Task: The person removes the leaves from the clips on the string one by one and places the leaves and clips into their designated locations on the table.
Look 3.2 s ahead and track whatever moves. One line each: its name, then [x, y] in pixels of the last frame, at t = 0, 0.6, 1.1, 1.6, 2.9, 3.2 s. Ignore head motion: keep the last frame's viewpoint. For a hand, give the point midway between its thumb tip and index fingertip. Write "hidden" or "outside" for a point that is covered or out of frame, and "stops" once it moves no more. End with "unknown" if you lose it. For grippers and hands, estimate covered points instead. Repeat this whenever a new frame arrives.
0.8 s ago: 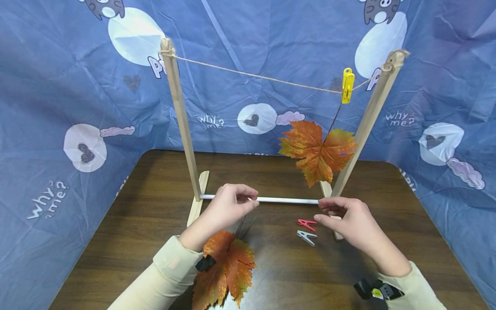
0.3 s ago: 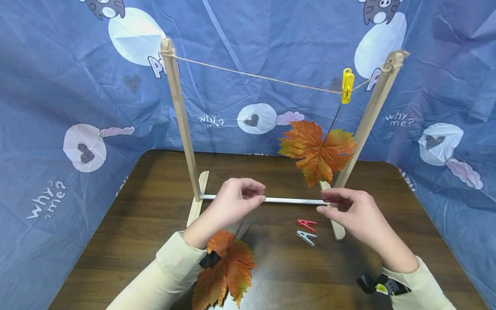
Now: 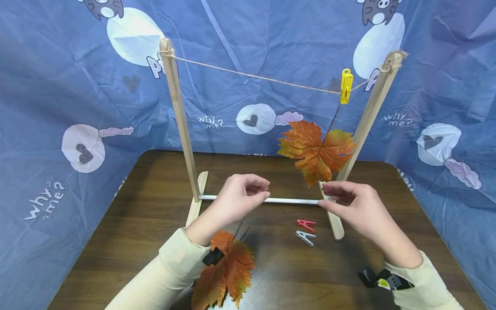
left hand: [266, 189] [275, 179] [284, 170] [293, 159] [314, 121] [318, 116]
right hand: [314, 193] [317, 181] [325, 167] [332, 147] [344, 82] [343, 71]

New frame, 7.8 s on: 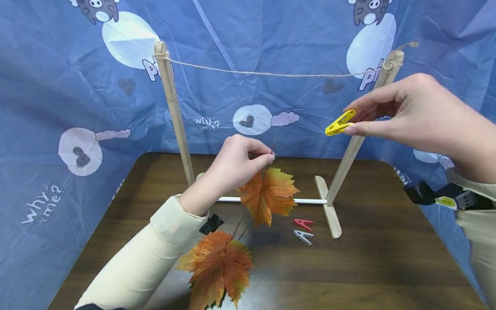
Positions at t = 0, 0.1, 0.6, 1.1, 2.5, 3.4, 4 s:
orange maple leaf: [266, 194] [263, 196] [250, 206] [238, 217] [216, 249] [214, 264] [216, 267]
yellow clothespin: [340, 124] [338, 131] [326, 163] [324, 183] [305, 226] [301, 242] [300, 250]
left hand: [270, 158] [268, 160] [253, 170] [243, 178] [224, 204] [221, 216] [223, 221]
right hand: [341, 126] [338, 132] [327, 162] [321, 182] [305, 224] [301, 239] [301, 247]

